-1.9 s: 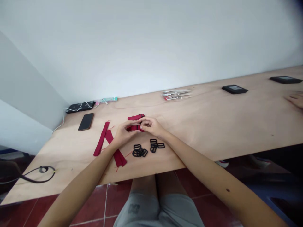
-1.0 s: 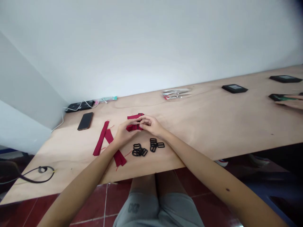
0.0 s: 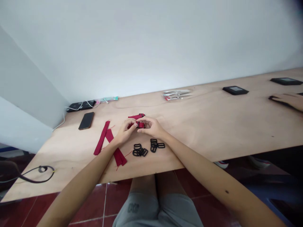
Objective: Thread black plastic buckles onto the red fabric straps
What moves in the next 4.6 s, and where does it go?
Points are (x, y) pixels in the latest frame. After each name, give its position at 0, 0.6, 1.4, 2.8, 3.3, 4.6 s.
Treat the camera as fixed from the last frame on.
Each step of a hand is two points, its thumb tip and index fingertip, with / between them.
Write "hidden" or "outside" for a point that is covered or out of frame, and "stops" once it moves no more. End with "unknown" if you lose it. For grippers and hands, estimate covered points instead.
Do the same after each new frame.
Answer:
red fabric strap: (138, 125) (136, 123) (132, 130) (136, 131) (136, 131) hidden
red fabric strap: (117, 151) (117, 151) (116, 151) (116, 136) (116, 134) (121, 134)
black plastic slider buckle: (154, 141) (154, 141) (154, 141) (148, 126) (139, 122) (137, 126)
left hand: (136, 123)/(137, 126) (131, 120)/(132, 124) (116, 136)/(113, 139) (131, 125)/(132, 128) (133, 125)/(137, 124) (135, 127)/(138, 129)
right hand: (137, 131)/(137, 122) (141, 125)/(140, 120) (139, 132)/(139, 134) (149, 127)/(150, 125) (139, 122)/(140, 120) (137, 125)/(138, 126)

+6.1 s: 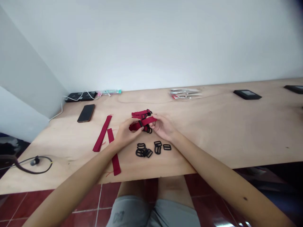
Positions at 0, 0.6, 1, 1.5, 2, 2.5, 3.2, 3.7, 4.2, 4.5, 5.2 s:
red fabric strap: (137, 125) (138, 126) (137, 125) (136, 126) (137, 128) (138, 127) (142, 130) (140, 128) (141, 129) (132, 128) (133, 125)
black plastic slider buckle: (141, 124) (142, 124) (141, 123) (141, 124) (143, 127) (144, 126) (137, 127) (133, 127) hidden hidden hidden
black plastic loop buckle: (144, 152) (144, 152) (144, 152) (144, 152) (144, 152) (144, 152) (144, 152) (144, 152) (144, 152) (144, 152) (146, 124)
left hand: (142, 127)/(140, 122) (144, 128)/(142, 122) (143, 127)/(142, 121) (143, 128)/(141, 122) (145, 131)/(144, 125) (143, 130)/(143, 124) (148, 135)/(150, 129) (135, 131)/(139, 124) (137, 130)/(137, 132) (135, 127)/(139, 124) (137, 125)/(139, 122)
right hand: (152, 115)/(153, 116) (150, 118)/(150, 116) (148, 120)/(148, 118) (147, 122)/(146, 118) (145, 125)/(144, 122) (145, 126)/(149, 121) (145, 134)/(142, 123) (144, 127)/(147, 131) (141, 135)/(155, 136) (145, 158)/(145, 147) (146, 124)/(147, 124)

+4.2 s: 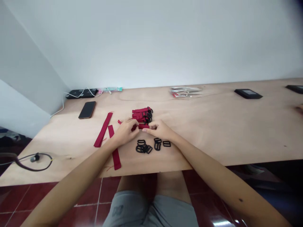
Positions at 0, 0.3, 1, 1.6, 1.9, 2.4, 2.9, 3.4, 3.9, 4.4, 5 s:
red fabric strap: (141, 126) (133, 125) (134, 122) (134, 124) (135, 125) (137, 125) (138, 125) (143, 118) (140, 122) (142, 122) (143, 124)
black plastic loop buckle: (144, 148) (144, 148) (147, 120) (145, 123) (144, 123) (144, 124) (143, 124) hidden hidden hidden hidden
left hand: (137, 127)/(138, 129) (135, 124)/(139, 121) (137, 121)/(140, 119) (142, 124)/(143, 126) (142, 123)/(143, 125) (143, 126)/(144, 118) (142, 127)/(142, 123) (139, 122)/(140, 115) (141, 126)/(142, 118) (143, 127)/(142, 118) (144, 129)/(142, 121)
right hand: (142, 131)/(154, 133) (145, 154)/(145, 144) (147, 121)/(148, 121) (146, 122)/(146, 123) (145, 122)/(146, 121) (143, 123)/(147, 125) (147, 119)/(149, 123) (157, 112)/(159, 115) (156, 111)/(155, 113) (146, 121)/(146, 118) (145, 124)/(142, 115)

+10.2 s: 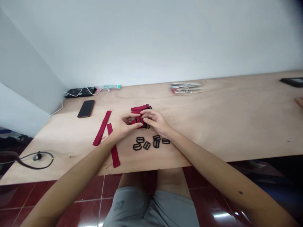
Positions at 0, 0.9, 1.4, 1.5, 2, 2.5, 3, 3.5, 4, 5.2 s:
left hand: (143, 125)/(141, 116) (141, 124)/(138, 117) (141, 124)/(141, 116) (142, 125)/(142, 118) (142, 124)/(141, 117) (143, 126)/(143, 120) (144, 127)/(143, 120) (144, 127)/(143, 120) (144, 126)/(142, 116) (134, 116)/(134, 120)
right hand: (143, 120)/(141, 114) (149, 113)/(153, 120) (149, 113)/(152, 115) (148, 115)/(151, 114) (144, 120)/(144, 117) (143, 121)/(143, 118) stops

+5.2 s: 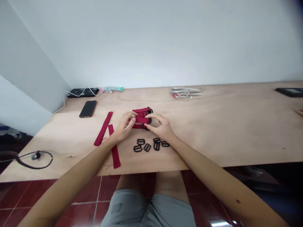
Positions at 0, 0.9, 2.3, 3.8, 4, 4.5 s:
red fabric strap: (114, 147) (114, 147) (116, 132) (123, 124) (127, 120) (128, 124)
black plastic slider buckle: (147, 148) (147, 148) (147, 148) (151, 122) (149, 110) (145, 117)
left hand: (135, 118)/(135, 122) (136, 119)/(130, 119) (120, 131)/(128, 127) (135, 118)/(137, 117) (135, 114)/(138, 113) (141, 117)/(141, 119)
right hand: (145, 124)/(145, 119) (143, 125)/(145, 123) (148, 139)/(144, 131) (151, 123)/(150, 122) (149, 112)/(149, 108) (146, 117)/(145, 114)

